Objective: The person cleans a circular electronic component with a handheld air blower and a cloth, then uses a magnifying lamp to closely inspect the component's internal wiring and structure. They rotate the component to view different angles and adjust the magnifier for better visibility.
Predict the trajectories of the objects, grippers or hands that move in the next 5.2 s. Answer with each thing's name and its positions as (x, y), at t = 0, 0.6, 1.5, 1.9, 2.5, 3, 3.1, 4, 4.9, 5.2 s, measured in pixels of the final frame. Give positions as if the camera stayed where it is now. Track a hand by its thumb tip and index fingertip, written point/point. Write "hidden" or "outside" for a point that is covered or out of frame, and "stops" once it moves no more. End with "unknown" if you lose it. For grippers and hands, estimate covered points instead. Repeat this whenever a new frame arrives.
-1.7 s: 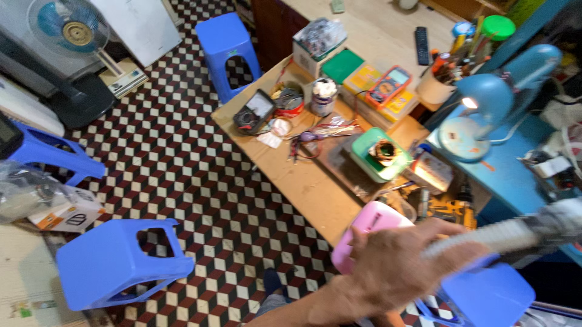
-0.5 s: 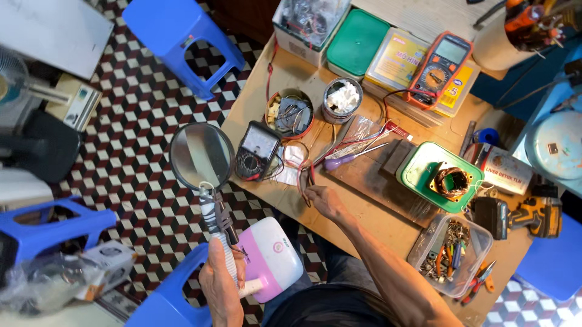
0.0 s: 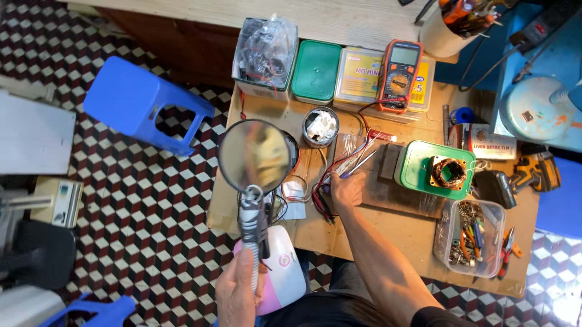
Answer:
gooseneck magnifier with pink and white base: (250, 218) (253, 178) (282, 157) (291, 155) (261, 157) (273, 157) (278, 154) (285, 146) (268, 163) (267, 170)
purple-handled screwdriver: (353, 170) (357, 210) (338, 228) (360, 234) (388, 198) (357, 222) (376, 242) (485, 244) stops
metal ruler: (350, 162) (335, 187) (336, 188) (336, 188) (336, 188) (336, 188) (336, 188) (337, 187) (320, 188) (321, 191)
left hand: (243, 252)/(264, 268) (241, 198)/(254, 227) (266, 179)/(277, 210) (277, 174)/(282, 203) (247, 181)/(261, 211) (257, 183)/(269, 211) (266, 180)/(277, 209) (275, 171)/(285, 205) (256, 189)/(270, 219) (253, 195)/(267, 226)
right hand: (333, 174)/(355, 176) (351, 216)/(357, 206) (333, 237)/(338, 233) (352, 238)/(355, 240) (430, 191)/(422, 182) (353, 236)/(354, 239) (371, 249)/(374, 250) (353, 189)/(354, 184) (335, 189)/(336, 181) (333, 186)/(333, 171)

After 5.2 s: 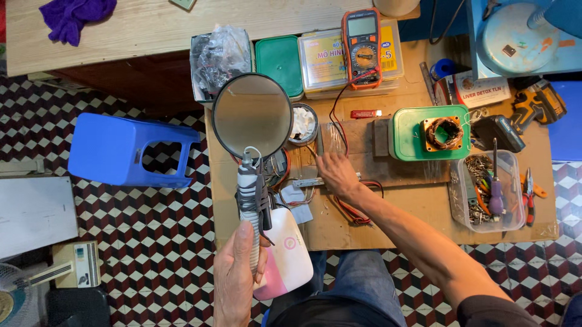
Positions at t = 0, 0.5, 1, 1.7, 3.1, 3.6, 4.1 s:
gooseneck magnifier with pink and white base: (248, 191) (252, 194) (246, 187) (242, 187) (308, 96) (248, 115) (235, 134)
metal ruler: (320, 181) (320, 181) (320, 181) (329, 178) outside outside outside
thin white cable tie: (314, 152) (333, 165) (354, 220) (479, 182) stops
left hand: (240, 223)/(266, 246) (242, 227)/(266, 250) (237, 215)/(259, 239) (235, 217)/(261, 239) (302, 124)/(322, 150) (244, 145)/(273, 172) (233, 165)/(265, 186)
right hand: (330, 174)/(325, 160) (329, 166)/(327, 168) (362, 206)/(357, 211) (352, 179)/(359, 171) outside outside outside

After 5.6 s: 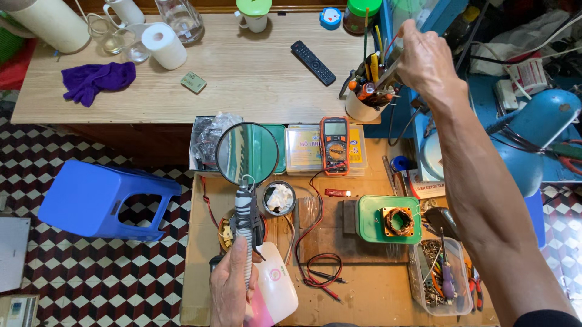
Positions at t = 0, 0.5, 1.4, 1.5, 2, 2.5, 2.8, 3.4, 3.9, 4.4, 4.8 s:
gooseneck magnifier with pink and white base: (244, 211) (243, 207) (227, 216) (217, 223) (222, 241) (252, 236) (286, 207) (337, 241) (337, 236) (338, 238) (343, 239)
metal ruler: (389, 71) (379, 86) (373, 106) (373, 106) (373, 106) (373, 106) (373, 106) (373, 106) (373, 106) (373, 106) hidden
red and black test leads: (323, 271) (323, 271) (323, 271) (312, 276) (302, 286) (296, 294) (297, 289) stops
left hand: (238, 237)/(257, 261) (237, 230)/(258, 257) (220, 246)/(240, 273) (211, 254)/(232, 281) (216, 268)/(231, 300) (240, 269)/(255, 297) (265, 233)/(285, 265) (315, 243)/(321, 234) (317, 227)/(316, 227) (279, 220)/(288, 216) (280, 218)/(284, 214)
right hand: (408, 54)/(409, 31) (394, 69)/(390, 59) (320, 251)/(327, 237) (315, 273)/(323, 254) (307, 226)/(309, 217) (282, 245)/(283, 235) (330, 319)/(333, 307) (430, 290)/(416, 275) (435, 232)/(409, 223) (428, 228)/(413, 214) (437, 231)/(421, 217)

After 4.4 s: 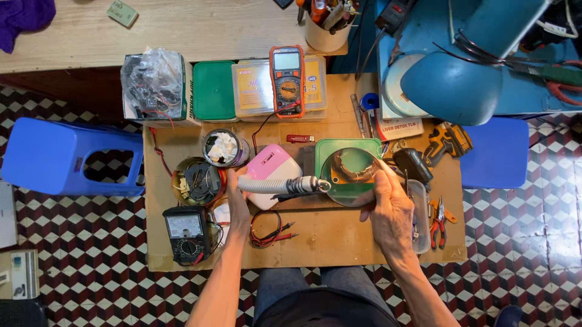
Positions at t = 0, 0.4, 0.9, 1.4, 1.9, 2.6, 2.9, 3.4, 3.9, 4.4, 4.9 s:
motor stator with copper windings: (353, 168) (353, 168) (353, 168) (353, 168) (351, 164) (352, 162) (355, 183) (353, 186) (354, 188) (355, 183) (349, 175)
left hand: (229, 171)/(247, 165) (231, 169)/(245, 163) (296, 227)/(297, 224) (305, 216)/(288, 196) (319, 228)/(315, 225) (323, 195)/(324, 189) (329, 190)/(335, 185) (336, 198)/(341, 188) (334, 200)/(341, 194) (342, 183)/(345, 176) (347, 171)/(347, 166)
right hand: (381, 173)/(370, 157) (392, 176)/(381, 159) (348, 201)/(397, 165) (328, 188)/(360, 154) (328, 182)/(344, 161) (335, 164)/(355, 149) (332, 184)/(339, 167) (329, 194)/(367, 162) (346, 207)/(367, 172) (385, 176)/(392, 158) (378, 170)/(385, 154)

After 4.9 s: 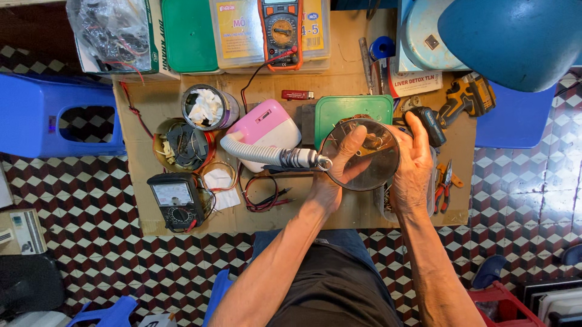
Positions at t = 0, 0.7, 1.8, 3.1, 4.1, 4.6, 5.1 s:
gooseneck magnifier with pink and white base: (295, 158) (295, 159) (315, 148) stops
motor stator with copper windings: (360, 138) (360, 143) (377, 131) (381, 133) (386, 130) (388, 137) (371, 145)
blue desk lamp: (509, 40) (509, 40) outside stops
left hand: (358, 137)/(360, 127) (355, 152)/(355, 131) (377, 136)/(373, 117) (377, 146)/(373, 128) (395, 134)/(393, 104) (360, 160)/(352, 144) (295, 176)/(299, 166)
right hand: (398, 134)/(408, 113) (396, 134)/(380, 124) outside (402, 135)/(380, 133) (398, 118)/(394, 107) (405, 125)/(397, 102) (438, 137)/(437, 126)

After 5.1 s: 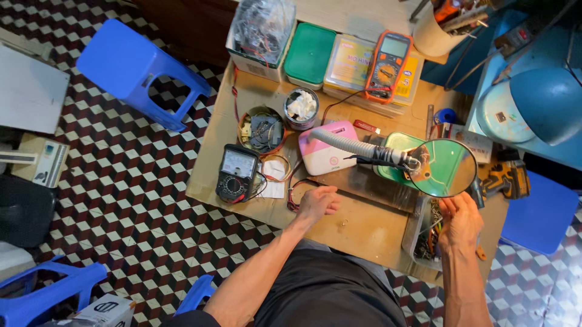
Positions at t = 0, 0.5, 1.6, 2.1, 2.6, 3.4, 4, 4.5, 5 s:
motor stator with copper windings: (418, 163) (418, 163) (414, 140) (422, 146) (437, 161) (444, 185) (512, 238) (523, 250) outside
tin can of white wads: (301, 107) (301, 107) (309, 97) (303, 90) (335, 197) (384, 190) (423, 192) stops
plastic box with green lid: (414, 162) (414, 162) (414, 162) (414, 162) (414, 162) (414, 162) (427, 159) (439, 156) (454, 219)
left hand: (333, 193)/(335, 188) (427, 237)/(424, 227) (314, 126)/(300, 77) (311, 113)/(285, 69) (338, 214)/(309, 173) (377, 205)/(362, 163) (414, 189)/(436, 149) (427, 185)/(456, 140) (447, 246)/(470, 199)
right hand: (456, 196)/(456, 189) (379, 207)/(377, 195) (411, 176)/(420, 126) (411, 175)/(430, 125) (415, 181)/(434, 142) (418, 194)/(456, 150) (469, 245)/(524, 215) (480, 256)/(532, 234) (546, 257)/outside

